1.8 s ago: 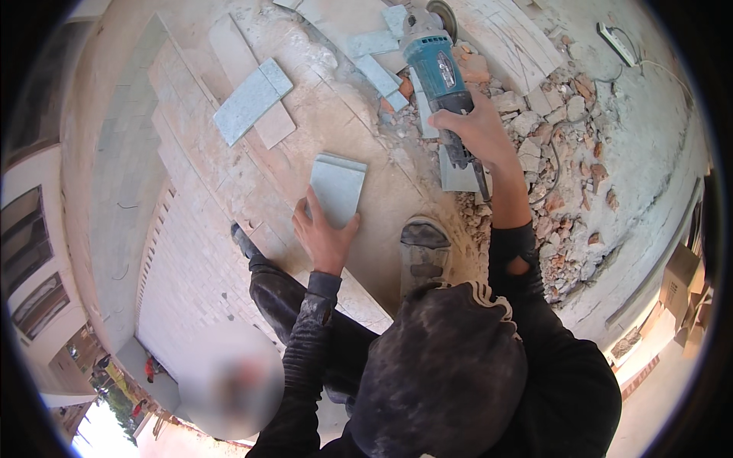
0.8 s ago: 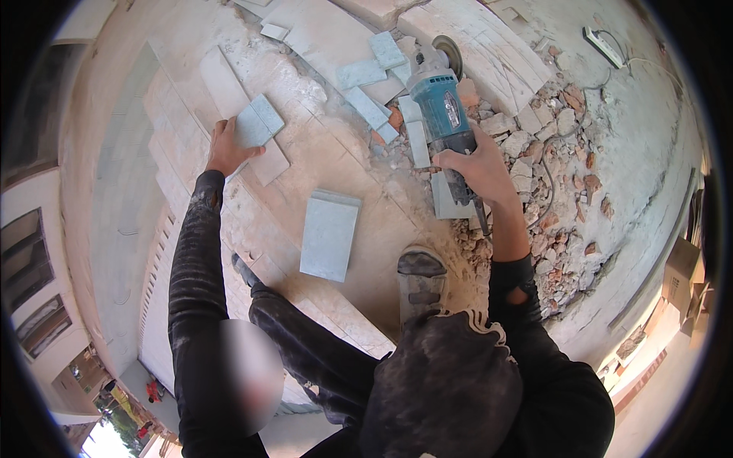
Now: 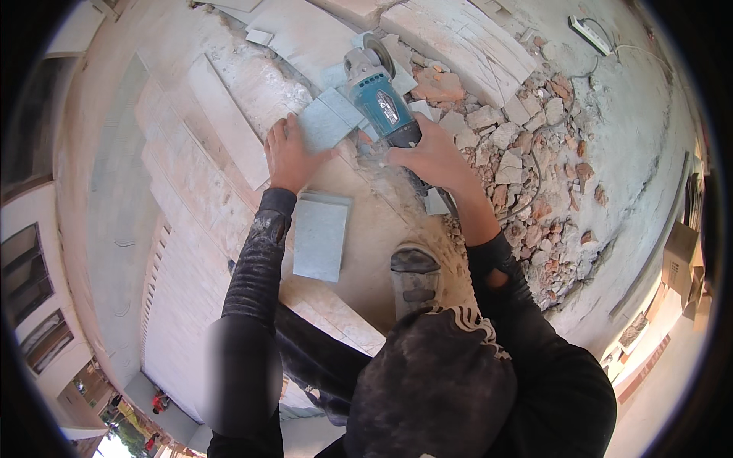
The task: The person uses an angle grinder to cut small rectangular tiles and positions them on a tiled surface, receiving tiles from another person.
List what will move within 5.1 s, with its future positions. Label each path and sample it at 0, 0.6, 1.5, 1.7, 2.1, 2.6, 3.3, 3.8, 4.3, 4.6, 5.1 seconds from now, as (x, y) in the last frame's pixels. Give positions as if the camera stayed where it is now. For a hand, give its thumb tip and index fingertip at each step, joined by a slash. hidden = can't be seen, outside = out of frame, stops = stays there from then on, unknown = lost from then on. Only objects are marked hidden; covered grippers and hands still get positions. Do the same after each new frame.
teal angle grinder: (384, 105) (313, 129) (312, 127) (312, 126) (314, 127) (317, 129) (320, 131) (323, 133) (326, 136) (328, 138) (332, 143)
pale blue rectangular tile: (321, 124) (299, 155) (298, 153) stops
left hand: (329, 149)/(292, 115) (313, 172)/(288, 137) (314, 171)/(289, 135) unknown
right hand: (391, 156)/(404, 127) (325, 169)/(342, 139) (326, 166)/(342, 136) (325, 164)/(342, 136) (326, 165)/(343, 136) (327, 168)/(345, 137) (330, 169)/(348, 139) (335, 170)/(351, 142) (339, 175)/(356, 147) (341, 177)/(358, 149) (348, 182)/(362, 154)

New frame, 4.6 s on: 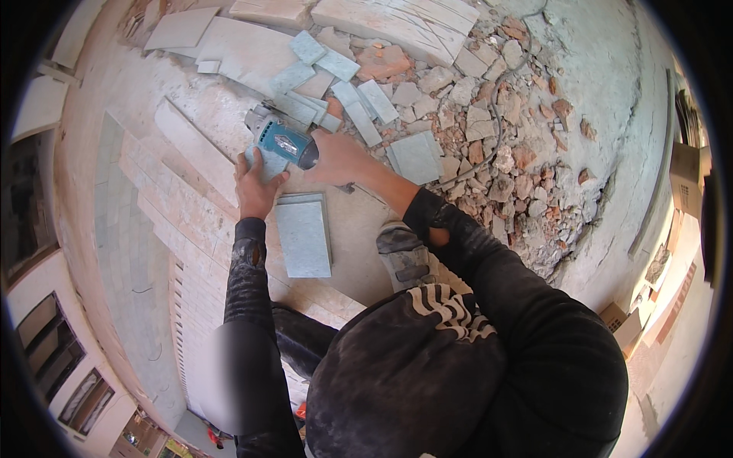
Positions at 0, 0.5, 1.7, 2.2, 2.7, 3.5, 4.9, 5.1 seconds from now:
teal angle grinder: (287, 143) (293, 146) (309, 156) (317, 160) (317, 160) (294, 146) (270, 134) (272, 135)
right hand: (308, 176)/(319, 145) (315, 178)/(324, 148) (329, 189)/(341, 156) (338, 193)/(345, 161) (337, 194)/(347, 163) (320, 176)/(327, 148) (291, 171)/(304, 143) (292, 172)/(305, 143)

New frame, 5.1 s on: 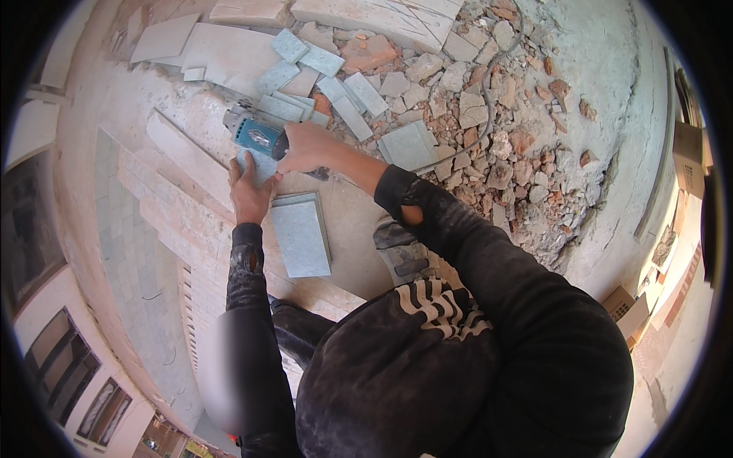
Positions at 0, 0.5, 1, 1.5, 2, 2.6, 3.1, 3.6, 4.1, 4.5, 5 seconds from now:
teal angle grinder: (261, 137) (263, 136) (267, 140) (271, 142) (273, 143) (279, 145) (283, 144) (287, 147) (291, 149) (295, 150) (300, 152)
right hand: (284, 173)/(296, 142) (286, 172)/(298, 142) (288, 173)/(302, 141) (295, 174)/(305, 142) (298, 175)/(308, 145) (303, 177)/(313, 145) (307, 178)/(316, 147) (310, 181)/(321, 150) (316, 181)/(324, 150) (320, 182)/(327, 150) (324, 184)/(331, 152)

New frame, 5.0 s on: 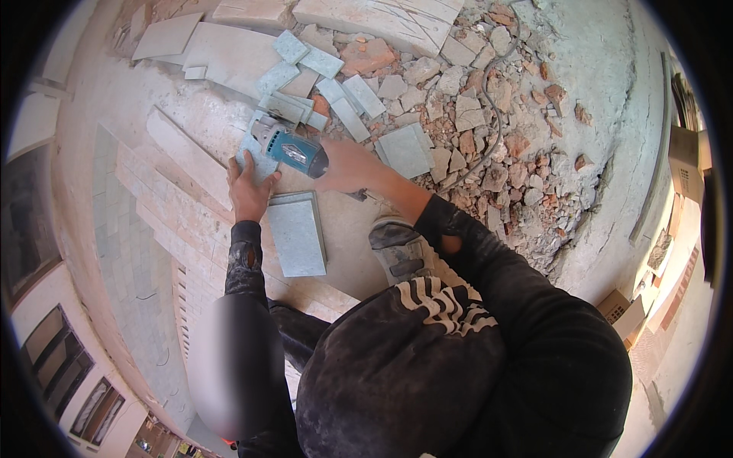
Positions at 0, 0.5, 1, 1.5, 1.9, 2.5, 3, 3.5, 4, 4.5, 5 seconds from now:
teal angle grinder: (298, 152) (299, 153) (303, 154) (301, 156) (280, 146) (260, 138) (247, 133) (313, 85) (344, 72) (373, 2) outside
pale blue rectangular tile: (256, 153) (255, 152) (256, 152) (256, 152) (258, 159) (257, 165) (254, 167) (258, 152) (258, 152) (261, 140) (244, 177)
right hand: (321, 184)/(329, 153) (323, 185)/(329, 153) (325, 185)/(331, 154) (323, 187)/(332, 159) (304, 178)/(315, 150) (281, 173)/(295, 147) (268, 169)/(282, 144) (323, 129)/(329, 109) (350, 115)/(355, 104) (392, 37)/(412, 19) (402, 27)/outside

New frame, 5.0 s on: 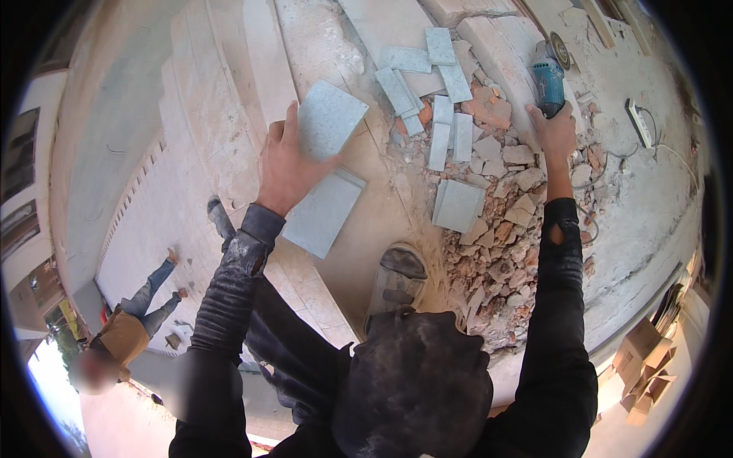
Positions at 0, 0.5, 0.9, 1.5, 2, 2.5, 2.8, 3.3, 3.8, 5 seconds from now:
stack of pale blue tiles: (323, 213) (323, 213) (331, 213) (342, 214) (235, 251) (191, 260) (178, 268) (177, 269) (166, 266) hidden
pale blue rectangular tile: (325, 124) (325, 201) (328, 207) (336, 211) (232, 254) (188, 260) (176, 269) (175, 270) (164, 266) hidden
left hand: (332, 161)/(293, 103) (345, 231)/(299, 189) (348, 222)/(304, 178) (349, 222)/(325, 191) (240, 253)/(241, 234) (188, 260)/(195, 253) (178, 268)/(183, 262) (176, 269)/(181, 261) (170, 265)/(174, 258) (123, 331)/(120, 314)
right hand: (530, 107)/(565, 106) (531, 98)/(566, 97) (535, 100)/(564, 100) (533, 102)/(558, 103) (555, 97)/(592, 105) (295, 121)/(288, 78) (266, 148)/(236, 126) (278, 133)/(244, 115) (305, 137)/(276, 109) unknown

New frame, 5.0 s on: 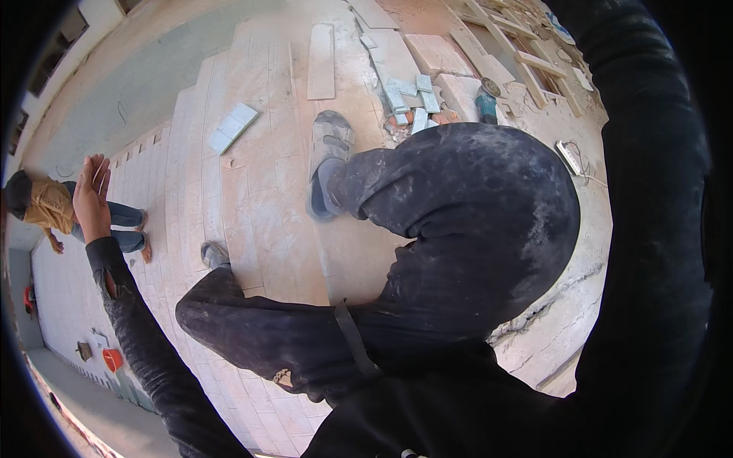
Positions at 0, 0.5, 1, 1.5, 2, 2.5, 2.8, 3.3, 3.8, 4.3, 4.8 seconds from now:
bunch of blue tile offcuts: (395, 98) (395, 98) (389, 98) (398, 101) (452, 181) hidden hidden hidden (432, 166) stops
narrow blue tile strips: (420, 119) (420, 119) (420, 119) (420, 119) (420, 119) (415, 119) (410, 116) (415, 120) (449, 176) stops
left hand: (86, 168)/(94, 158) (145, 303)/(149, 297) (162, 322)/(165, 316) (158, 310)/(165, 306) (154, 313)/(161, 308) (151, 301)/(158, 301) (152, 292)/(157, 293) (156, 286)/(161, 289) (282, 141)/(275, 136) (339, 94)/(331, 79) (280, 134)/(268, 126)

